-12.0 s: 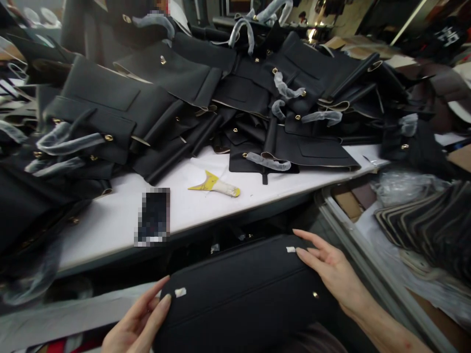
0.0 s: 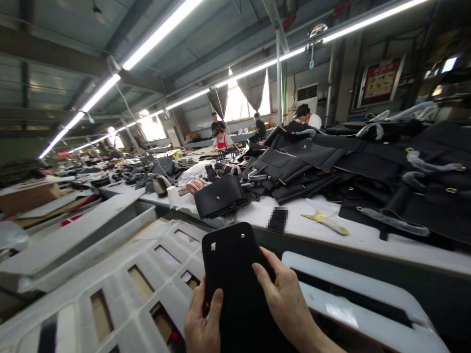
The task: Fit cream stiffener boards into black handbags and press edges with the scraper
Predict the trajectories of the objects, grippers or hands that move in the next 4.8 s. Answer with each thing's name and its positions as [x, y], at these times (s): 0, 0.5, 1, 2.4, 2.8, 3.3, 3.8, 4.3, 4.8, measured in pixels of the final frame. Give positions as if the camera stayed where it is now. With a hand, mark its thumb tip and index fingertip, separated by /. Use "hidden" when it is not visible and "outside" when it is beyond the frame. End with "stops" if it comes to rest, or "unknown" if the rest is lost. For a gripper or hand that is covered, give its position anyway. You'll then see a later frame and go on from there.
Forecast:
black handbag: [237, 289] [265, 298] [273, 287] [283, 304] [286, 335] outside outside [297, 304] [298, 299]
cream stiffener board with black stripe: hidden hidden hidden [284, 253] [296, 271] [309, 288] [296, 281] hidden hidden
left hand: [216, 291]/[210, 276] [243, 286]/[236, 275] [249, 261]/[244, 250] [277, 254]/[277, 241] [287, 263]/[288, 249] [296, 268]/[301, 257] [277, 246]/[285, 236] [293, 273]/[275, 241] [286, 266]/[282, 246]
right hand: [255, 260]/[251, 245] [279, 261]/[275, 261] [282, 256]/[286, 259] [296, 271]/[289, 274] [313, 316]/[298, 315] outside outside [295, 249]/[293, 248] [295, 249]/[294, 248]

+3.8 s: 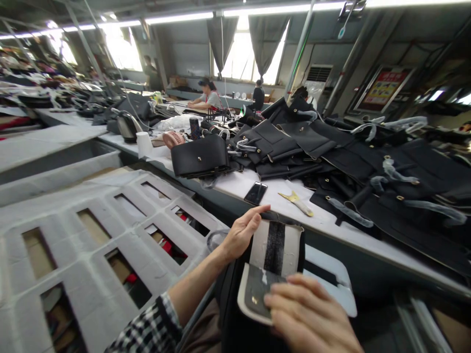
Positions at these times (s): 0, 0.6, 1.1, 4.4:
black handbag: [258, 319] [267, 267] [268, 263] [233, 240]
left hand: [261, 215]/[269, 206] [270, 241]/[258, 209] [263, 234]/[263, 215] [201, 265]/[186, 231]
right hand: [284, 320]/[273, 325] [277, 220]/[274, 219] [276, 220]/[274, 219] [276, 231]/[265, 217]

